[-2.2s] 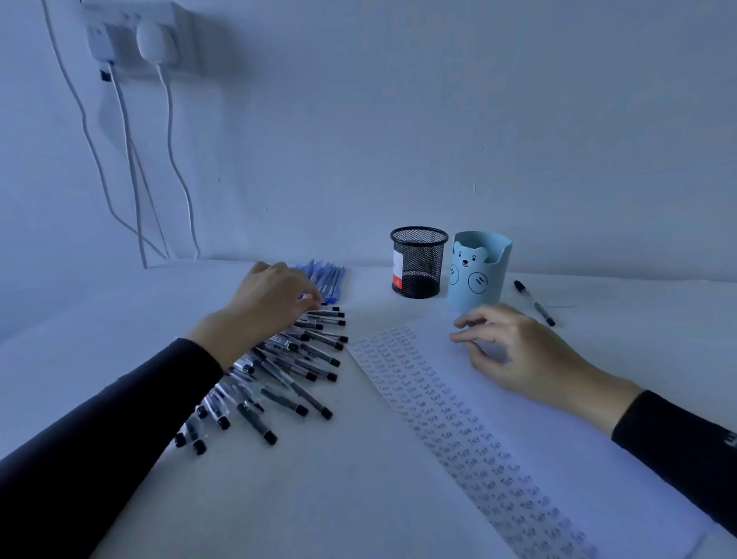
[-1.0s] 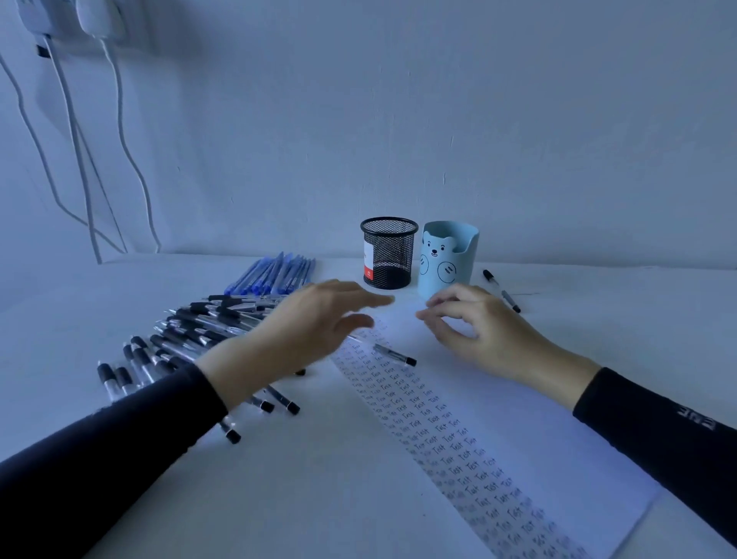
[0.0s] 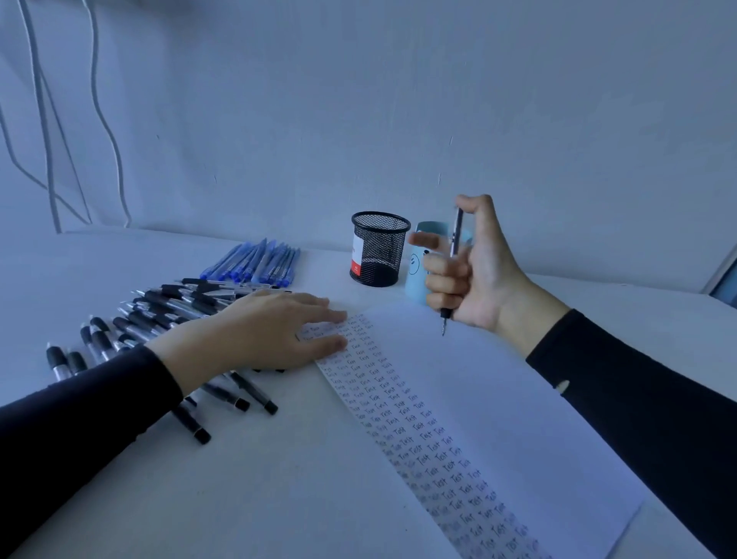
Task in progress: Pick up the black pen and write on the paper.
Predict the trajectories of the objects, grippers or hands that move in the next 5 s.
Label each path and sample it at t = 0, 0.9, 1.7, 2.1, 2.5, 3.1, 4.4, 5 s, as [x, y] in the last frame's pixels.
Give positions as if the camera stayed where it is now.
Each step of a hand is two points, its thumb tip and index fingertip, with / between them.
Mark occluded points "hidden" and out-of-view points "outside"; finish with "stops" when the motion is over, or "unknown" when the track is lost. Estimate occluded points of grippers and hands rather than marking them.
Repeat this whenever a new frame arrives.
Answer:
black retractable pen: [453, 263] [410, 278] [407, 278] [408, 277] [410, 277] [425, 275] [515, 288] [490, 293]
right hand: [449, 196]/[410, 241] [367, 300]/[382, 320] [365, 304]/[384, 322] [367, 303]/[388, 322] [371, 300]/[393, 323] [378, 280]/[384, 310] [520, 290]/[517, 284] [498, 303]/[494, 310]

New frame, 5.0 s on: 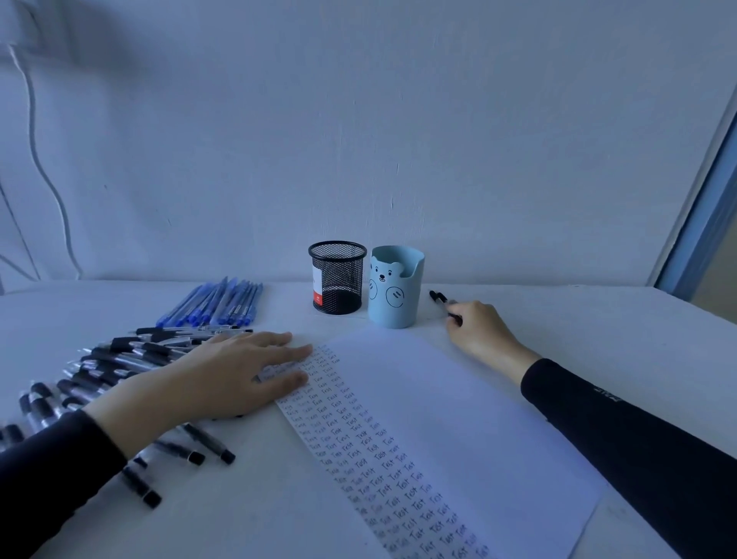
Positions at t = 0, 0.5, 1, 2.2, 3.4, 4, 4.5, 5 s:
black retractable pen: hidden hidden [221, 332] [312, 356] [374, 294] [373, 316] [365, 310] [367, 309]
left hand: [303, 378]/[319, 347] [304, 368]/[314, 341] [226, 326]/[234, 326] [287, 346]/[291, 300] [296, 374]/[315, 350] stops
right hand: [458, 318]/[456, 325] [448, 315]/[440, 322] [396, 332]/[384, 340] [337, 366]/[348, 359] [372, 258]/[333, 302] [312, 336]/[334, 346] [326, 334]/[343, 353] [329, 336]/[347, 349]

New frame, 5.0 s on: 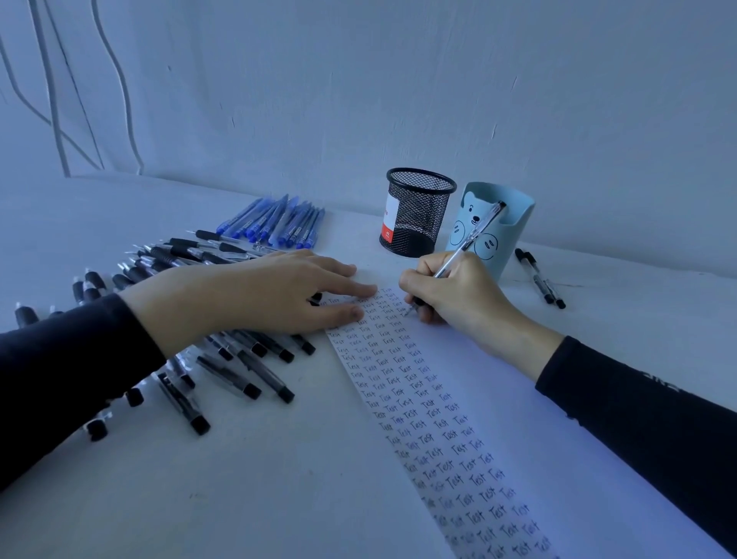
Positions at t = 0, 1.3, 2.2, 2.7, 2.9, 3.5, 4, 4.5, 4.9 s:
black retractable pen: [456, 255] [474, 249] [606, 167] [556, 278] [551, 272] [549, 272] [550, 272] [555, 278] [555, 278]
left hand: [365, 314]/[385, 290] [366, 315]/[385, 291] [367, 316]/[383, 293] [364, 319]/[383, 300] [363, 319]/[382, 302] [363, 319]/[382, 300] [363, 317]/[382, 300] [276, 226]/[283, 225] [295, 247]/[295, 254]
right hand: [402, 279]/[424, 298] [417, 253]/[422, 289] [622, 146]/[601, 147] [566, 286]/[585, 304] [558, 271]/[552, 280] [555, 294]/[541, 289] [543, 292]/[539, 311] [478, 281]/[467, 295] [452, 303]/[440, 312]

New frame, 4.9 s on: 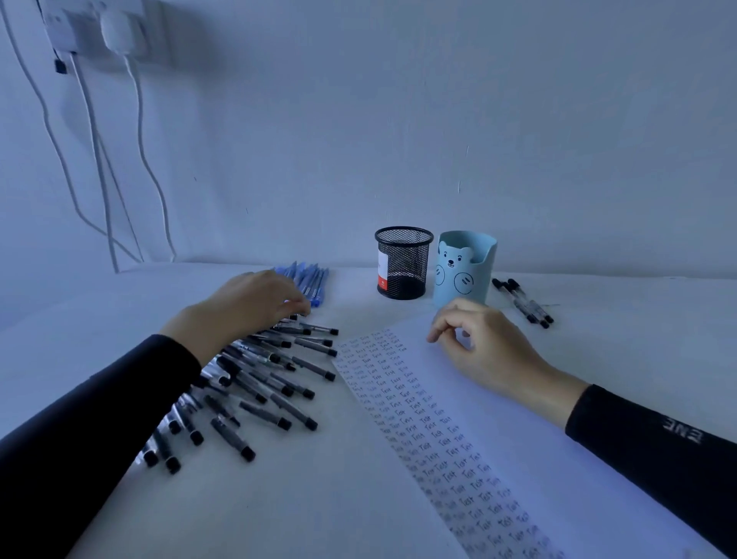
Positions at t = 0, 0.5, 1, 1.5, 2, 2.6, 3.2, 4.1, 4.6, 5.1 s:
black retractable pen: [272, 316] [363, 327] [384, 340] [493, 300] [450, 302] [447, 290] [436, 295] [436, 294] [437, 294] [450, 289]
left hand: [307, 306]/[307, 311] [386, 335]/[393, 325] [344, 305]/[346, 307] [371, 360]/[380, 328] [366, 352]/[380, 328] stops
right hand: [441, 334]/[432, 343] [449, 330]/[434, 332] [421, 354]/[424, 348] [495, 222]/[454, 269] [424, 266]/[394, 287] [395, 299]/[416, 326] [393, 321]/[421, 334] [395, 324]/[427, 334] [397, 322]/[424, 334] [405, 297]/[419, 329]

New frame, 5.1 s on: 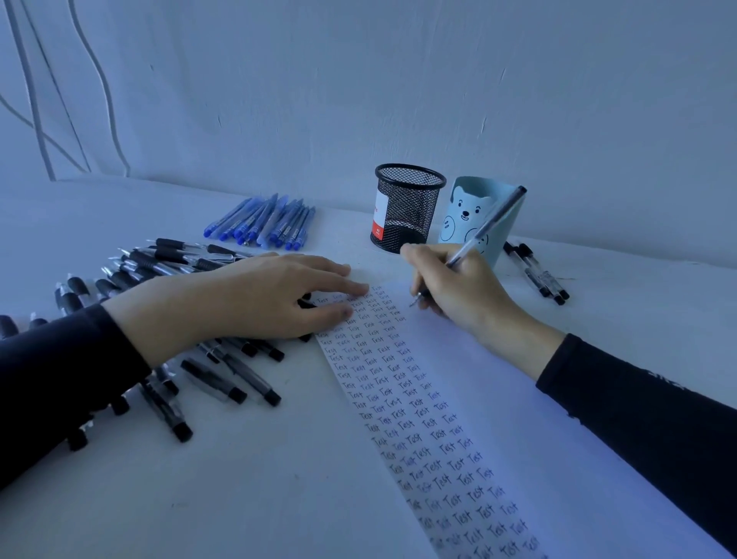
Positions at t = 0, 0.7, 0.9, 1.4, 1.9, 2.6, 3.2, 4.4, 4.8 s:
black retractable pen: [469, 246] [501, 246] [522, 243] [633, 217] [557, 269] [555, 270] stops
black retractable pen: hidden hidden hidden hidden hidden hidden [256, 254] [522, 250] [513, 264]
left hand: [358, 310]/[374, 288] [356, 313]/[376, 291] [356, 314]/[377, 293] [355, 311]/[377, 295] [355, 313]/[379, 295] [354, 316]/[378, 297] [283, 254]/[292, 253] [355, 289]/[351, 286] [362, 318]/[364, 283]
right hand: [406, 250]/[418, 290] [494, 199]/[451, 222] [518, 197]/[498, 221] [616, 217]/[620, 212] [570, 265]/[550, 261] [543, 261]/[518, 259] [465, 304]/[442, 308] [524, 176]/[491, 182] [504, 137]/[436, 196]

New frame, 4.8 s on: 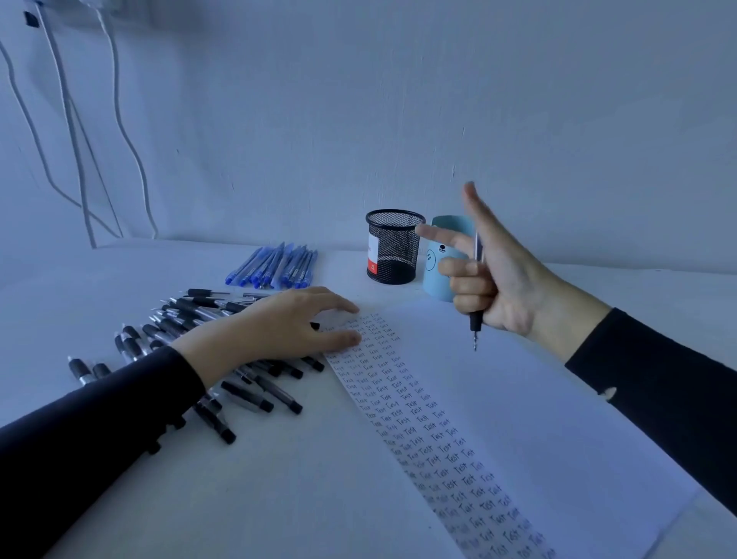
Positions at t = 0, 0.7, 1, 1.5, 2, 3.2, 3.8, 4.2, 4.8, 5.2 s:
black retractable pen: [477, 286] [443, 281] [436, 283] [432, 285] [434, 284] [437, 283] [437, 269] [458, 279] [463, 263] [566, 221]
black retractable pen: hidden hidden hidden hidden hidden hidden hidden [271, 313] [256, 301] [359, 314]
left hand: [362, 339]/[363, 312] [363, 337]/[367, 316] [361, 336]/[367, 316] [361, 337]/[367, 315] [362, 336]/[367, 315] [361, 338]/[367, 315] [360, 337]/[367, 313] [299, 278]/[308, 278] [277, 288]/[284, 290] [378, 318]/[387, 315]
right hand: [455, 193]/[412, 238] [377, 286]/[397, 307] [386, 299]/[408, 322] [385, 309]/[413, 324] [388, 312]/[418, 322] [395, 307]/[417, 323] [425, 249]/[407, 259] [446, 247]/[422, 252] [457, 240]/[435, 237] [568, 209]/[575, 204]

